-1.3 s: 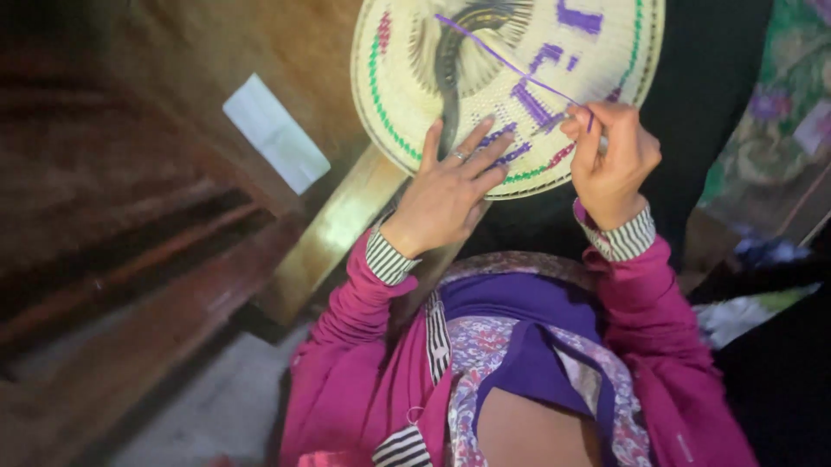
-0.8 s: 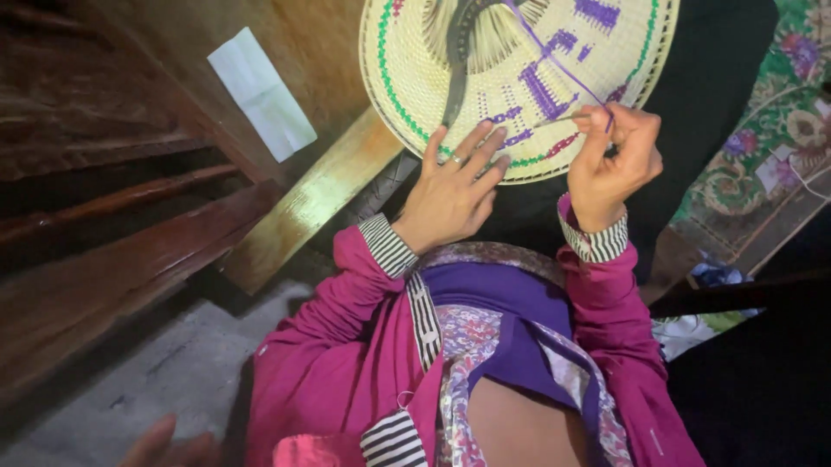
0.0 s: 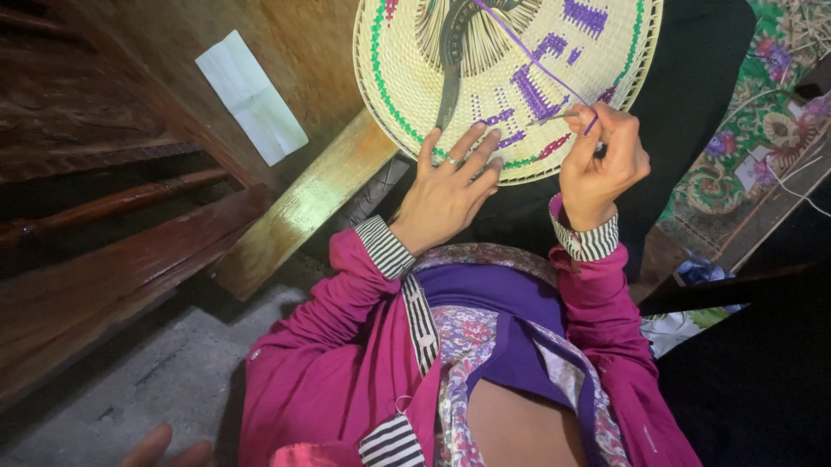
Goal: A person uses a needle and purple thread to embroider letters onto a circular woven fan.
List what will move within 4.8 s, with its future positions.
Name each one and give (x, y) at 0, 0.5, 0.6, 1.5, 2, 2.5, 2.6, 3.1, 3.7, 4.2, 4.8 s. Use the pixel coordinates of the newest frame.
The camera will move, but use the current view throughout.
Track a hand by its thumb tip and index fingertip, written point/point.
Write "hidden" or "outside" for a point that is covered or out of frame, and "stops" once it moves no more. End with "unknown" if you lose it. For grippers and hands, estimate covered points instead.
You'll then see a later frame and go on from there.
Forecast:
purple thread: (539, 65) (534, 64) (525, 69) (511, 75) (561, 56) (590, 64) (582, 58) (572, 57) (528, 85) (502, 105) (601, 82)
left hand: (499, 184)/(498, 163) (498, 183)/(498, 161) (498, 182)/(496, 160) (495, 180)/(479, 178) (487, 192)/(489, 183) (489, 195)/(508, 161) (489, 195)/(507, 161) (490, 189)/(508, 159) (495, 185)/(510, 162) (507, 181)/(517, 166) (499, 187)/(483, 181)
right hand: (590, 103)/(587, 111) (589, 103)/(583, 110) (587, 102)/(577, 108) (582, 100)/(569, 111) (594, 92)/(601, 95) (585, 90)/(601, 80) (580, 86)/(596, 79) (574, 86)/(586, 82) (582, 102)/(586, 100) (562, 101)/(563, 113) (583, 90)/(599, 88)

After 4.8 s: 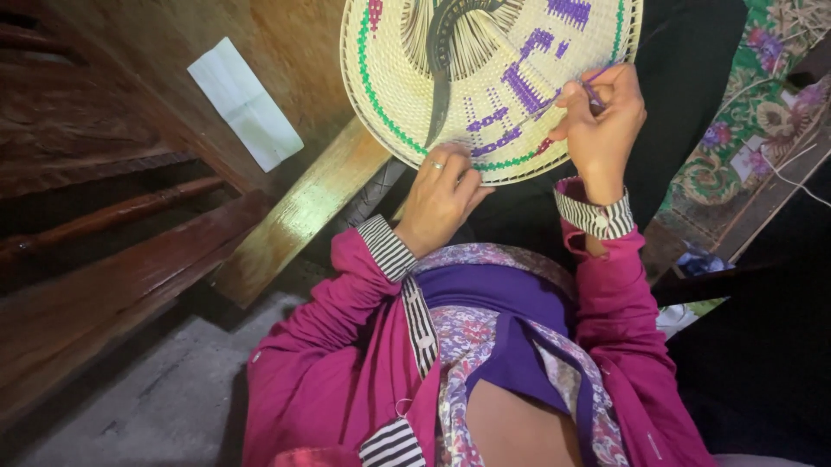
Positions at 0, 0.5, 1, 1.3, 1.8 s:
purple thread: (591, 79) (604, 59) (636, 57) (584, 64) (613, 58)
left hand: (492, 187)/(475, 180) (483, 186)/(488, 142) stops
right hand: (573, 87)/(589, 85) (569, 85)/(578, 94) (605, 80)/(609, 89) (577, 87)/(581, 99) (588, 90)/(592, 102)

